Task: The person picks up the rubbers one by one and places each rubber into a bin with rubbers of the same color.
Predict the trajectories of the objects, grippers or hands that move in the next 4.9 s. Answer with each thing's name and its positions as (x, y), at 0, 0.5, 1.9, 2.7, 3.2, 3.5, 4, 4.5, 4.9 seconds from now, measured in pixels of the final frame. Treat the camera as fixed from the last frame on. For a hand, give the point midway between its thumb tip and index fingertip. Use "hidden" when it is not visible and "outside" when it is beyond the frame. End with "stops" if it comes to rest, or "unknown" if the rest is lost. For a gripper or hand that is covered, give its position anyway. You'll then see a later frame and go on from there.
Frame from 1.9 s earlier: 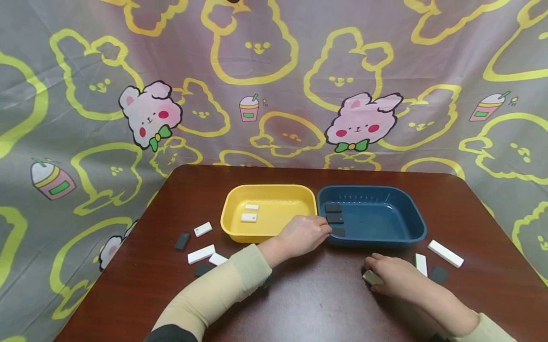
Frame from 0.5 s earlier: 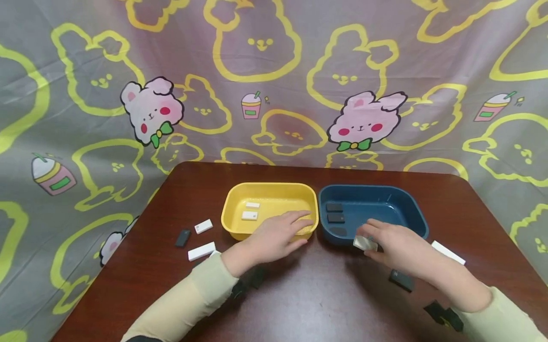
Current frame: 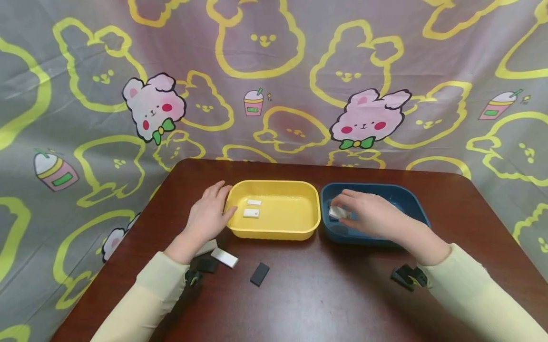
white eraser: (337, 213) (314, 203) hidden hidden (250, 225) stops
left hand: (233, 198) (225, 217) stops
right hand: (336, 219) (310, 210) (247, 220) (249, 222) (254, 237) (258, 271) (257, 283) (260, 279) (270, 271)

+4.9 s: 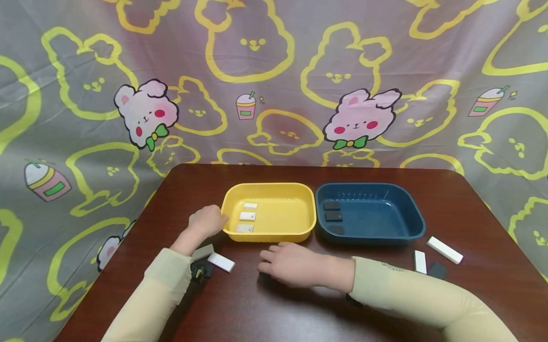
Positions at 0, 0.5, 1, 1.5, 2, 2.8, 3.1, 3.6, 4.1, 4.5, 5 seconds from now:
black eraser: hidden (301, 233) (339, 197) (349, 196) hidden hidden (352, 205) stops
left hand: (221, 222) (222, 218) (253, 196) (314, 219) (332, 235) stops
right hand: (266, 273) (301, 239) (338, 203) (350, 201) (349, 204) (348, 204) (359, 202) (411, 222) (424, 257) (412, 260) (407, 260)

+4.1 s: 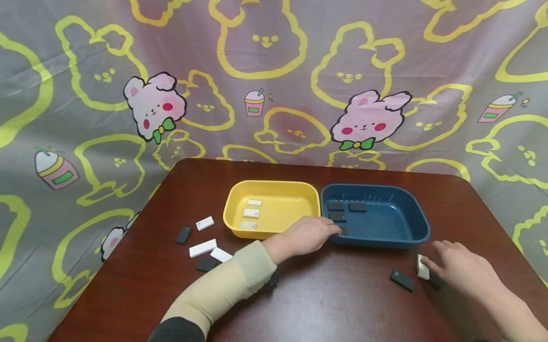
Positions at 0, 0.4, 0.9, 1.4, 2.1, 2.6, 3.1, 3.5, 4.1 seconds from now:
white eraser: (423, 267) (421, 265) (417, 265) (423, 261) (434, 225) (380, 202) (341, 195) (310, 192) (276, 197)
left hand: (336, 236) (336, 236) (336, 236) (337, 235) (330, 233) (277, 212) (223, 195) (226, 209) (227, 209)
right hand: (429, 262) (416, 264) (411, 263) (420, 258) (428, 226) (375, 206) (337, 200) (306, 198) (278, 198)

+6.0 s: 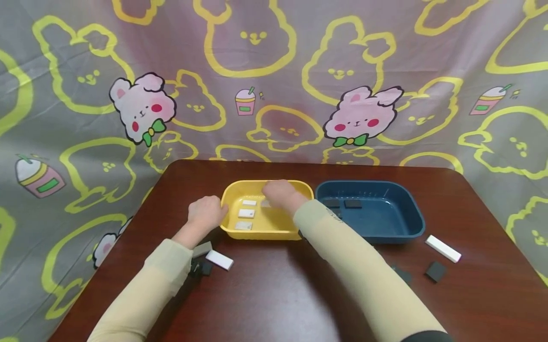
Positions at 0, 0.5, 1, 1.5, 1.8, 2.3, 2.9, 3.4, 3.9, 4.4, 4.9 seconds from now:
black eraser with small logo: (402, 274) (402, 274) (402, 274) (402, 274) (402, 274) (399, 275) (399, 276) (401, 276) (402, 247) (382, 211) (363, 202)
left hand: (221, 211) (220, 211) (221, 211) (220, 211) (220, 211) (220, 212) (220, 212) (223, 202) (255, 191) (310, 224) (333, 235)
right hand: (268, 199) (278, 187) (335, 189) (367, 249) (390, 274) (401, 282) (405, 282) (407, 281) (405, 252) (385, 217) (366, 207)

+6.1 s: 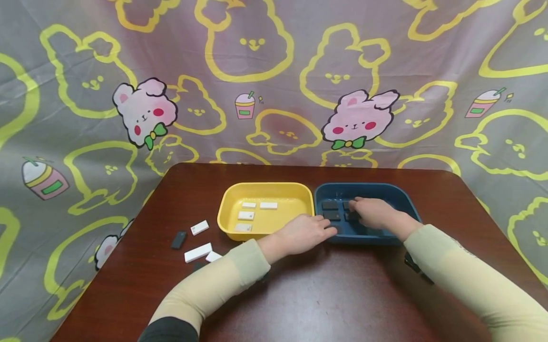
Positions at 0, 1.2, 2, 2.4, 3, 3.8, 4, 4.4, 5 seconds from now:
square black eraser: (431, 273) (431, 273) (432, 275) (433, 276) (431, 259) (386, 218) (374, 218) (358, 222) (355, 226)
right hand: (354, 217) (425, 267) (432, 279) (435, 280) (427, 264) (382, 226) (370, 225) (355, 224) (353, 229)

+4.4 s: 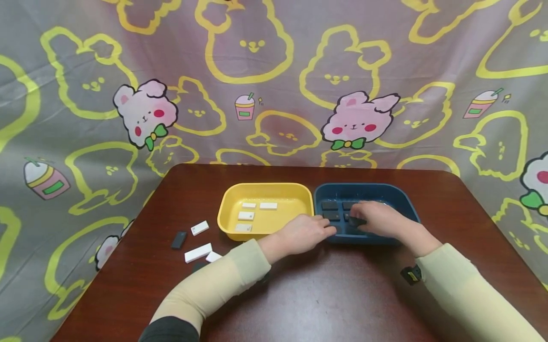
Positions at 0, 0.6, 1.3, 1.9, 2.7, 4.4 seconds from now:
right hand: (354, 225) (352, 230) (352, 229) (371, 215) (438, 241) unknown

